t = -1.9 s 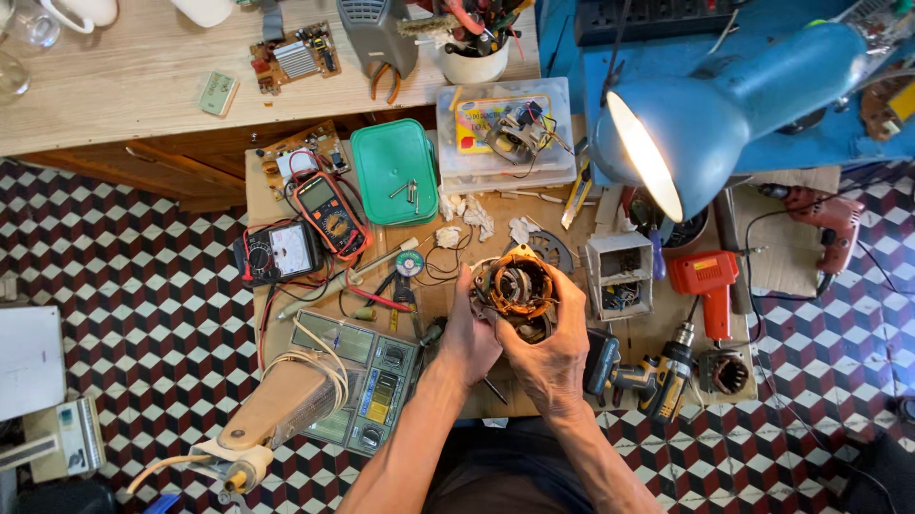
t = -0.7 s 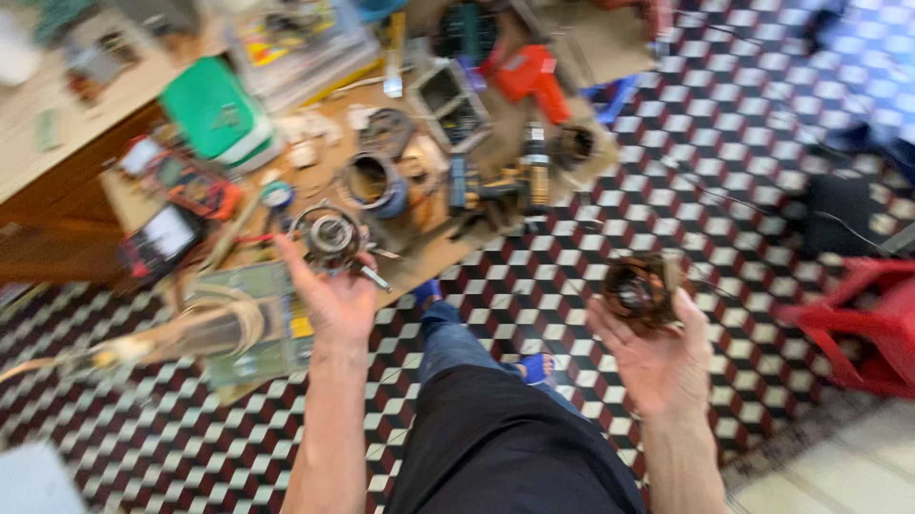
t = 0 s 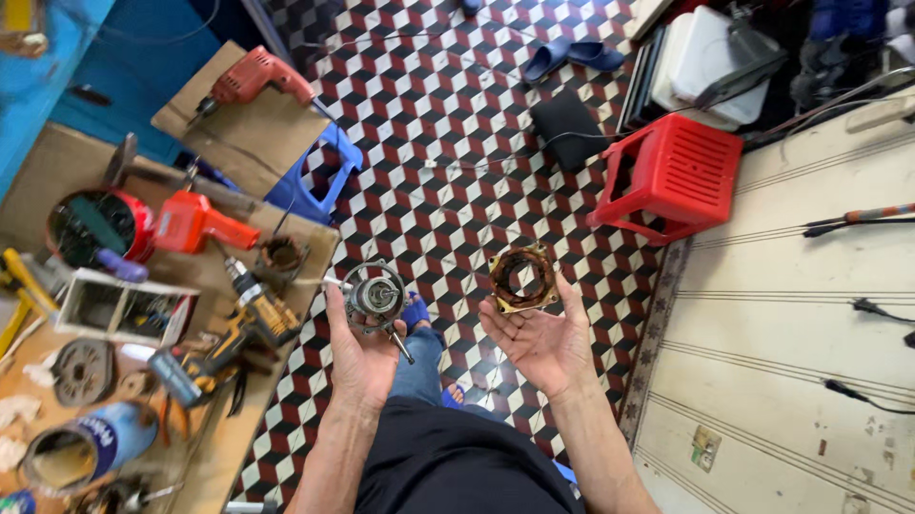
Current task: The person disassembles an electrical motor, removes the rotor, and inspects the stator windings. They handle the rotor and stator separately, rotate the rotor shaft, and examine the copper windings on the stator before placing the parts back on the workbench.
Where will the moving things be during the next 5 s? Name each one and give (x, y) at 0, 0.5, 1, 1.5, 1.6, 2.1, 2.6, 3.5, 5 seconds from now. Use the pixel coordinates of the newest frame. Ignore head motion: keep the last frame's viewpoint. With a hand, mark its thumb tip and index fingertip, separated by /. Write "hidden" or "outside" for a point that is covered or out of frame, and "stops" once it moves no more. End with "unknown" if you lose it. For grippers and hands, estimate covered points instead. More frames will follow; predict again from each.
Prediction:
metal rotor with shaft and end housing: (376, 297) (495, 111) (598, 54) (632, 65) (627, 66) (599, 61) (551, 116) (283, 504) outside
small stator with dark copper windings: (523, 278) (610, 193) (682, 111) (676, 108) (673, 112) (671, 118) (671, 118) hidden hidden
copper-wound stator with beige cable: (282, 256) (282, 256) (282, 256) (282, 256) (282, 256) (282, 256) (282, 256) (282, 256) outside
left hand: (326, 290)/(364, 282) (463, 84)/(493, 106) (570, 26)/(597, 52) (603, 46)/(630, 62) (597, 48)/(623, 63) (564, 48)/(594, 54) (524, 116)/(540, 96) outside/(266, 499) outside
right hand: (563, 279)/(499, 291) (665, 120)/(624, 141) (708, 48)/(709, 53) (686, 51)/(718, 53) (680, 55)/(715, 55) (679, 69)/(713, 60) (589, 140)/(594, 106) (328, 278)/(323, 245) outside

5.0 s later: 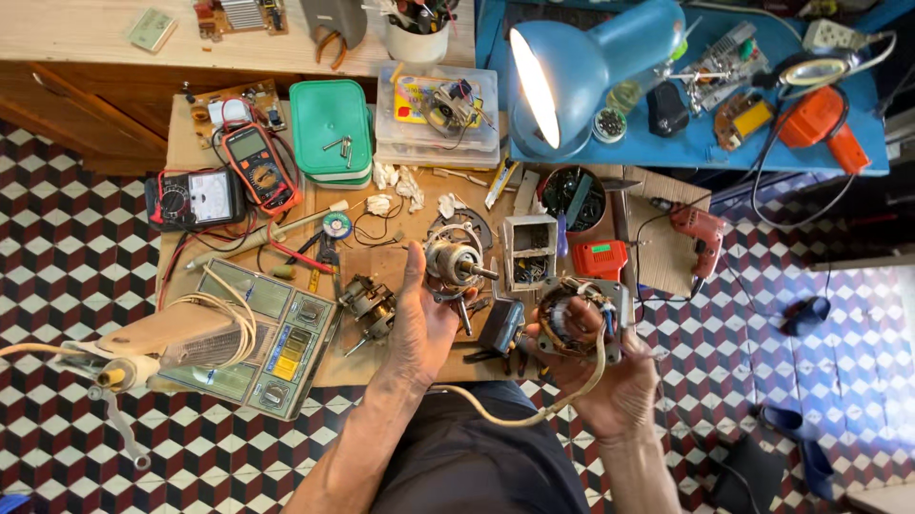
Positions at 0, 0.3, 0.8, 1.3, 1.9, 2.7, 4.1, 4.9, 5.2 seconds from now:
metal rotor with shaft and end housing: (453, 263) (435, 200) (437, 161) (409, 137) (403, 120) (399, 130) (399, 137) stops
copper-wound stator with beige cable: (579, 318) (562, 256) (555, 217) (507, 201) (474, 165) (469, 167) (470, 175) (474, 179) (477, 177)
left hand: (411, 252)/(448, 250) (388, 211)/(421, 212) (390, 181)/(423, 187) (366, 173)/(390, 175) (345, 168)/(371, 173) (346, 172)/(372, 182) (352, 177)/(374, 188) stops
right hand: (628, 336)/(571, 304) (610, 262)/(543, 246) (599, 214)/(546, 208) (538, 181)/(484, 185) (502, 143)/(451, 145) (502, 149)/(451, 152) (505, 156)/(456, 156) stops

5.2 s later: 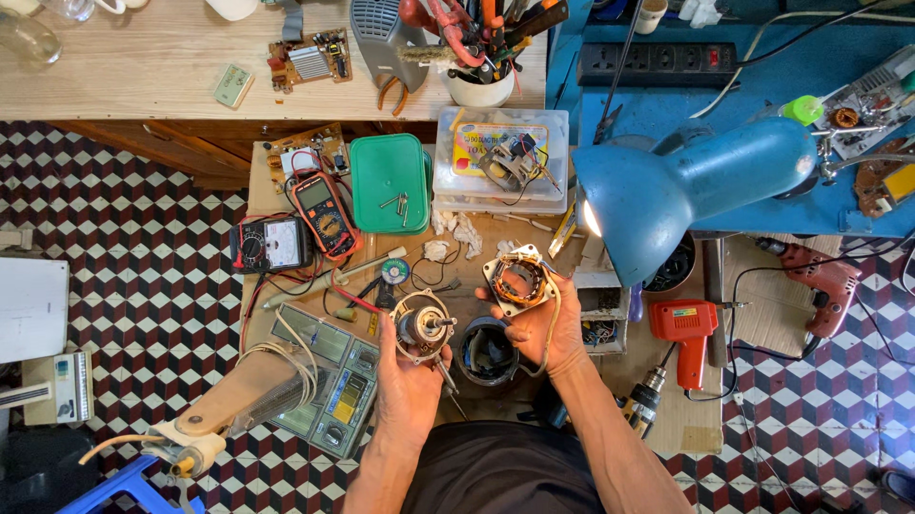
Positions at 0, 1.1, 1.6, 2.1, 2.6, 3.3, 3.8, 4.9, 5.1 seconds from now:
metal rotor with shaft and end housing: (425, 326) (419, 358) (368, 277) (343, 140) (350, 147) (373, 158) stops
copper-wound stator with beige cable: (520, 281) (533, 280) (543, 294) (570, 316) (566, 314) (557, 285) (559, 272) (553, 276) (552, 275)
left hand: (382, 319)/(410, 313) (378, 328)/(409, 319) (350, 256)/(381, 258) (377, 129)/(351, 148) (390, 143)/(339, 138) (480, 269)/(492, 266) (526, 305)/(527, 280) (518, 296)/(515, 285) (516, 294)/(515, 285)
right hand: (557, 268)/(500, 263) (570, 269)/(507, 264) (579, 289)/(523, 279) (604, 312)/(556, 295) (605, 306)/(551, 295) (565, 302)/(567, 260) (551, 304)/(584, 255) (534, 309)/(587, 260) (533, 306)/(590, 258)

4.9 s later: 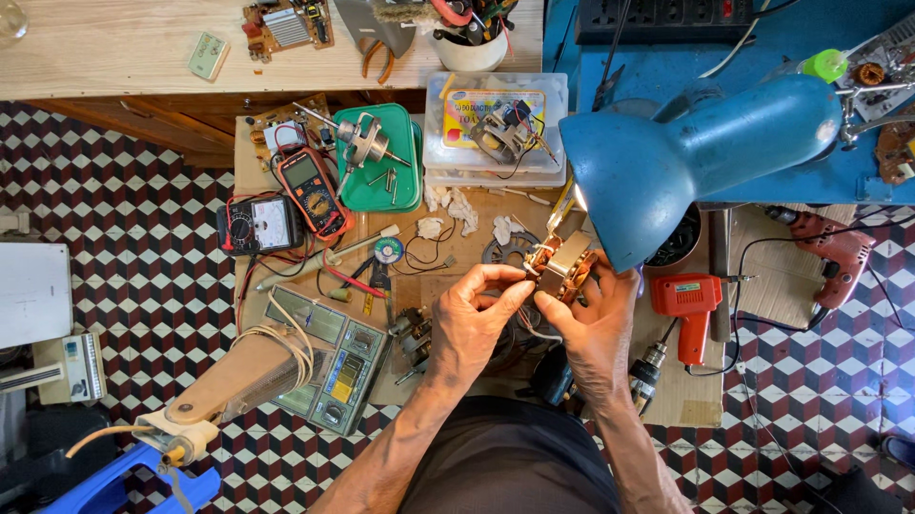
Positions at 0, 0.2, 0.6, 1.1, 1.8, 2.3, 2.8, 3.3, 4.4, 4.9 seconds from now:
copper-wound stator with beige cable: (563, 266) (562, 265) (559, 273) (559, 273) (573, 277) (576, 275) (578, 275) (575, 278) stops
left hand: (525, 288)/(521, 275) (523, 286)/(521, 274) (523, 282)/(522, 278) (527, 282)/(522, 275) (562, 295)/(549, 271) (571, 297)/(557, 274) (554, 302)/(555, 282) (544, 308)/(549, 290) (523, 290)/(537, 296) (528, 291)/(541, 292)
right hand: (541, 302)/(602, 248) (541, 299)/(604, 246) (543, 298)/(598, 247) (554, 297)/(579, 253) (597, 295)/(568, 260) (600, 297)/(567, 269) (580, 314)/(595, 258) (567, 320)/(600, 252) (553, 331)/(596, 263) (562, 332)/(604, 262)

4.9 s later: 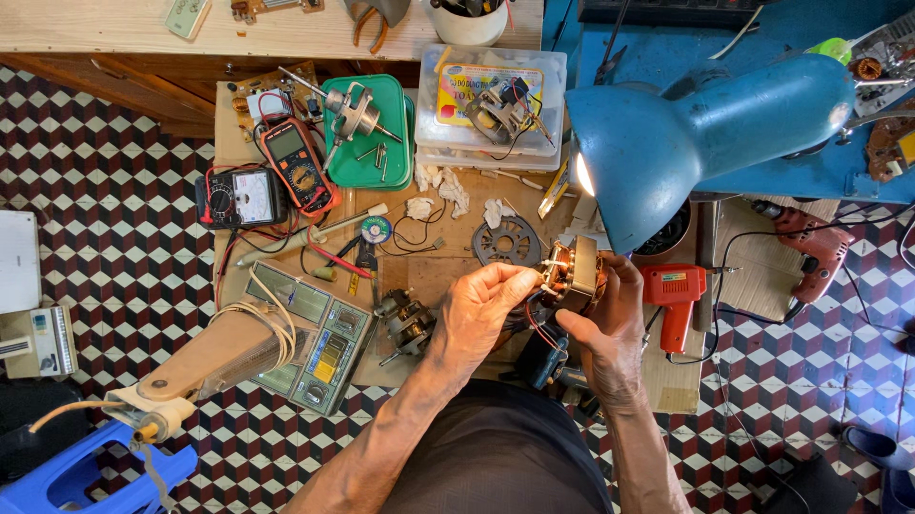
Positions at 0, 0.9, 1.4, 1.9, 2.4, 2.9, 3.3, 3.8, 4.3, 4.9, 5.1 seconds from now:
copper-wound stator with beige cable: (573, 274) (577, 275) (579, 278) (578, 281) (580, 285) (579, 267) (571, 248) (562, 253) (559, 265) (556, 273) (556, 273)
left hand: (527, 278)/(539, 280) (527, 275)/(536, 277) (534, 285)/(548, 286) (536, 279)/(547, 275) (535, 284)/(547, 284) (541, 271)/(553, 262) (537, 257)/(547, 252) (528, 264)/(533, 252) (534, 273)/(540, 257) (531, 271)/(541, 265) (531, 276)/(541, 268)
right hand: (558, 321)/(605, 252) (560, 322)/(611, 251) (560, 328)/(609, 254) (563, 329)/(607, 259) (563, 339)/(610, 263) (563, 322)/(610, 231) (553, 303)/(586, 211) (539, 296)/(573, 209) (545, 303)/(582, 228) (553, 308)/(577, 251) (550, 306)/(577, 255)

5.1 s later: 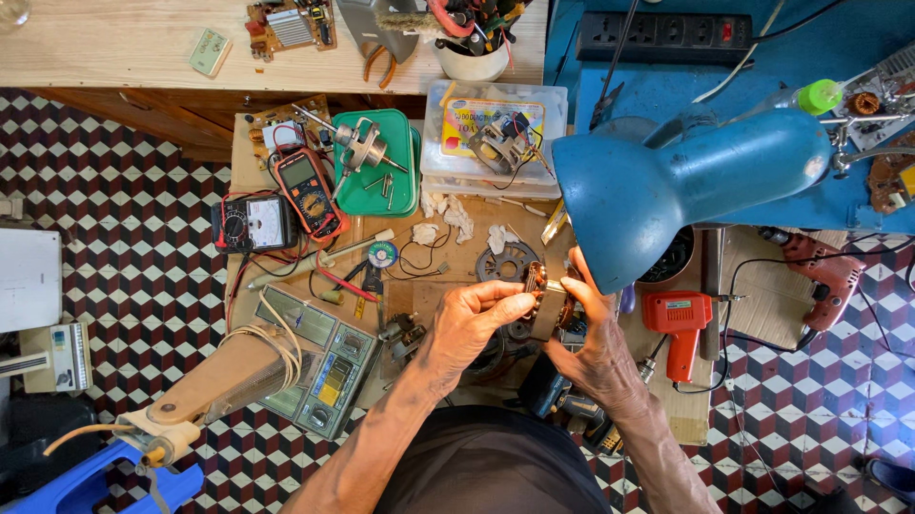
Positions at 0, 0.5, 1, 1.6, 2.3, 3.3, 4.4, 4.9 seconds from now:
copper-wound stator with beige cable: (549, 300) (559, 295) (566, 291) (561, 303) (533, 290) (547, 276) (544, 279) (552, 277)
left hand: (524, 303)/(535, 295) (537, 324)/(542, 313) (537, 318)/(542, 297) (528, 285)/(535, 262) (502, 273)/(510, 259) (511, 306)/(507, 269) (518, 320)/(525, 300) (531, 320)/(537, 300)
right hand: (546, 332)/(567, 282) (546, 337)/(568, 267) (572, 333)/(577, 275) (610, 280)/(530, 280) (562, 270)/(508, 274) (582, 251)/(529, 257) (584, 258)/(548, 261) (601, 265)/(547, 260)

